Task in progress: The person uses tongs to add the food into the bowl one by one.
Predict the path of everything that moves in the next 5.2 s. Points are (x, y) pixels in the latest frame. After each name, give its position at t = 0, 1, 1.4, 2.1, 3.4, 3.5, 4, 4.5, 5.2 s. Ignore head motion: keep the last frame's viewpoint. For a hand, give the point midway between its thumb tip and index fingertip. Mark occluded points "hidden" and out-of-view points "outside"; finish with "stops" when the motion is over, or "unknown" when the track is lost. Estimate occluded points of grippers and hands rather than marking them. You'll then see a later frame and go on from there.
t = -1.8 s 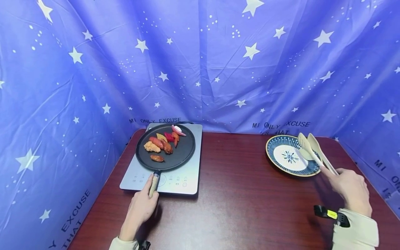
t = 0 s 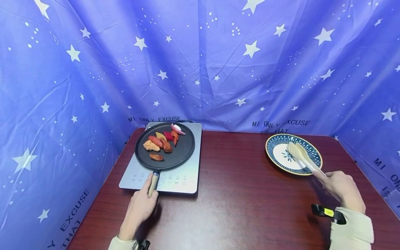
cream kitchen tongs: (310, 164) (303, 165) (300, 165) (302, 163) (289, 158) (285, 158) (268, 154) (248, 153) (227, 153)
pale yellow dumpling: (294, 149) (283, 149) (279, 149) (281, 143) (265, 135) (262, 135) (246, 132) (225, 133) (202, 135)

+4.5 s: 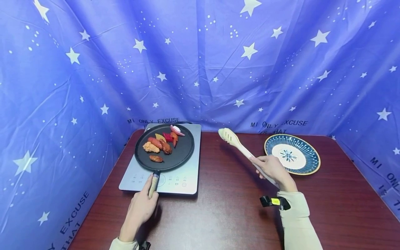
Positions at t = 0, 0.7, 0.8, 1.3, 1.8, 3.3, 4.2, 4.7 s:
cream kitchen tongs: (247, 153) (227, 153) (225, 154) (209, 153) (206, 152) (194, 153) (200, 146) (217, 146)
pale yellow dumpling: (224, 133) (202, 136) (199, 137) (185, 140) (183, 139) (179, 146) stops
right hand: (257, 162) (238, 164) (236, 164) (224, 164) (218, 162) (210, 163) (217, 158) (233, 158)

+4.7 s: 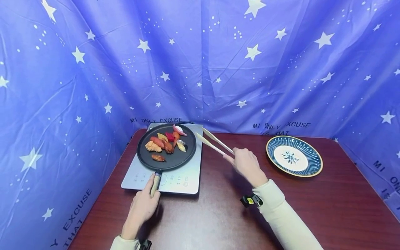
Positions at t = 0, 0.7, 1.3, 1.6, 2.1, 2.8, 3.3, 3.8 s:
cream kitchen tongs: (219, 147) (247, 147) (271, 151) (281, 156) (295, 162) (309, 170) (314, 176) (314, 178)
right hand: (235, 159) (262, 160) (288, 166) (299, 172) (312, 178) (326, 187) (329, 194) (327, 196)

